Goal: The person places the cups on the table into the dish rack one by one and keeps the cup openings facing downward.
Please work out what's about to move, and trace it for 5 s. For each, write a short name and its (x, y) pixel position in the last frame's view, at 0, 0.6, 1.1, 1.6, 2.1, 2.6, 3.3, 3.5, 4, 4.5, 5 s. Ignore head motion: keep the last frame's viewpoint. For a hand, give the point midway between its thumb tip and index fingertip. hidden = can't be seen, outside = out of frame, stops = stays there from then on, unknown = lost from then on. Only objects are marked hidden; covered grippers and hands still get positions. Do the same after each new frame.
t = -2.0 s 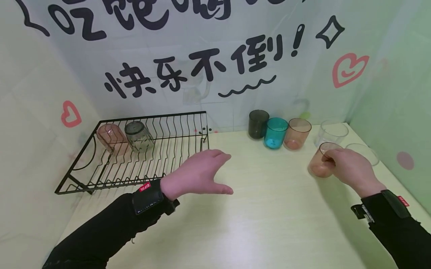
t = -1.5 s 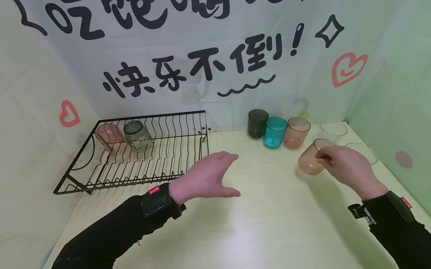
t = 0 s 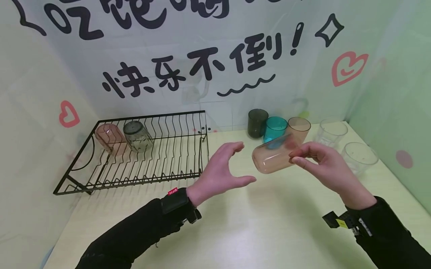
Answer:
pink translucent cup: (275, 154) (265, 155) (263, 154) (260, 153) (257, 151) (256, 152) (248, 151) (244, 150) (228, 149) (212, 146) (184, 138)
left hand: (245, 160) (252, 160) (251, 156) (248, 154) (245, 150) (244, 151) (235, 151) (230, 151) (216, 148) (201, 144) (176, 135)
right hand: (286, 158) (278, 161) (277, 160) (273, 160) (272, 160) (272, 158) (275, 157) (273, 158) (271, 162) (272, 165) (275, 169)

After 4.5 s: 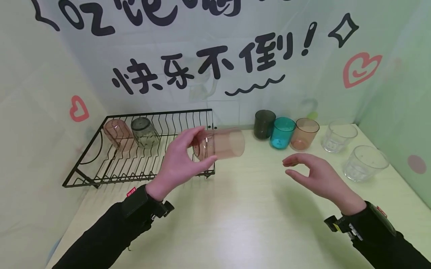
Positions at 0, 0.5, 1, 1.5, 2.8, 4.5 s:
pink translucent cup: (219, 145) (191, 137) (178, 128) (173, 126) stops
left hand: (208, 143) (183, 133) (171, 128) (168, 124) (169, 128) (169, 124)
right hand: (279, 167) (283, 171) (284, 173) (285, 175) (279, 174) unknown

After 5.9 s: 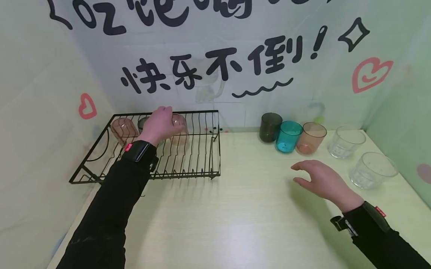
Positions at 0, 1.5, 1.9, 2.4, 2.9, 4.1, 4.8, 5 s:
teal translucent cup: (289, 137) (289, 137) (289, 137) (289, 137) (286, 136) (286, 140) (280, 142) (276, 141)
left hand: (176, 119) (195, 144) (197, 150) (202, 159) (209, 167) (220, 167) (223, 157) (224, 153)
right hand: (288, 173) (291, 152) (288, 144) (284, 138) (282, 137) (288, 144) (282, 146) (279, 146)

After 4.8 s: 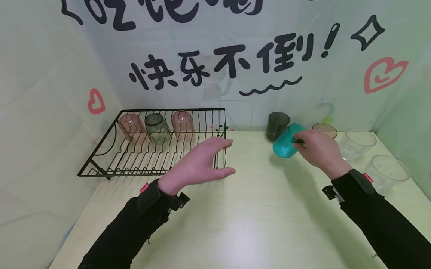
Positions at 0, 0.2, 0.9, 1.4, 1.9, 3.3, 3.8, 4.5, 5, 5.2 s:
teal translucent cup: (288, 141) (284, 141) (276, 139) (268, 137) (264, 135) (261, 133) (259, 133) (256, 134) (246, 132) (241, 132)
left hand: (230, 156) (230, 152) (232, 142) (237, 140) (243, 141) (245, 134) (243, 133) (240, 132) (231, 129) (227, 129)
right hand: (289, 145) (286, 145) (282, 144) (278, 143) (277, 140) (274, 141) (273, 143) (271, 142) (275, 144) (276, 146)

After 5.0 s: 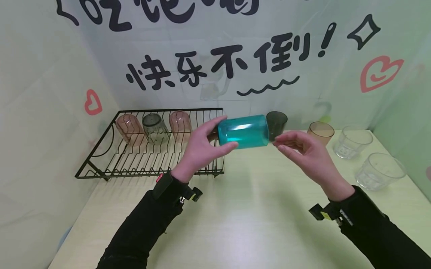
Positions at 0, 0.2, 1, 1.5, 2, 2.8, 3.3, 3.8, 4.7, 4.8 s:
teal translucent cup: (243, 132) (238, 132) (222, 130) (212, 127) (203, 124) (204, 126) (208, 125) (209, 128) (208, 131) (208, 131)
left hand: (228, 130) (224, 130) (209, 128) (201, 124) (193, 120) (197, 122) (199, 124) (201, 126) stops
right hand: (272, 144) (273, 146) (277, 158) (280, 165) (284, 172) (288, 176) (291, 177) (293, 177) (308, 172) (310, 171)

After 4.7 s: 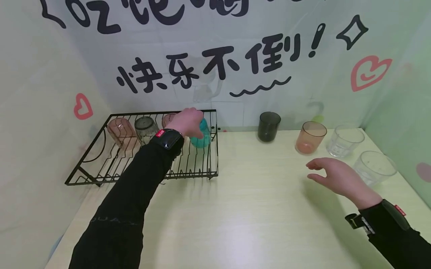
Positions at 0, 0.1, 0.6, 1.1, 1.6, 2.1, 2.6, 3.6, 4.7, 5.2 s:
left hand: (196, 131) (197, 129) (198, 129) (200, 127) (200, 125) (201, 123) (200, 122) (199, 120) (203, 139) (204, 146)
right hand: (301, 171) (303, 170) (309, 163) (310, 159) (310, 159) (310, 159) (313, 158) (317, 154) (317, 141) (310, 135)

